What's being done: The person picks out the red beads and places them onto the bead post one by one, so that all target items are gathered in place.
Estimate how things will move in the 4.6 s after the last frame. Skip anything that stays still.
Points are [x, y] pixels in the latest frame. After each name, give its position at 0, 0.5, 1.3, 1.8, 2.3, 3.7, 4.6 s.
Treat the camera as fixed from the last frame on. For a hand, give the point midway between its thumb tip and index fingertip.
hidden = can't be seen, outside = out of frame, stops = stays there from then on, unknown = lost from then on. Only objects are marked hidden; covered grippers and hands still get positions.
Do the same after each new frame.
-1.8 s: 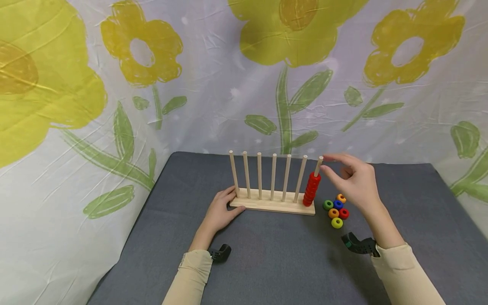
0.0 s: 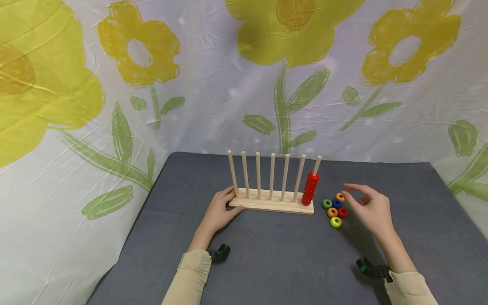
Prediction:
red wooden bead: [342, 213] [342, 213] [342, 213] [342, 213] [342, 212] [341, 208] [342, 198]
right hand: [335, 189] [336, 197] [334, 208] [335, 212] [334, 212] [333, 209] [333, 200]

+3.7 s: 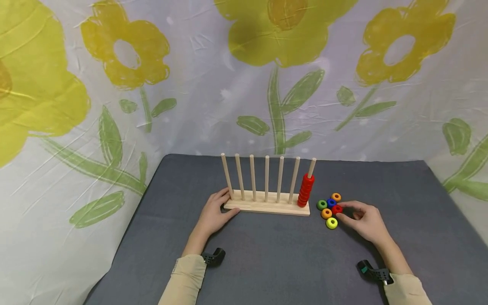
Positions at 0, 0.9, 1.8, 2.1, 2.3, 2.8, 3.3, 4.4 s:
red wooden bead: [337, 209] [338, 200] [331, 181] [329, 175] [325, 173] [322, 170] [324, 164] [318, 157]
right hand: [329, 210] [329, 201] [324, 182] [321, 176] [318, 175] [315, 171] [317, 165] [312, 159]

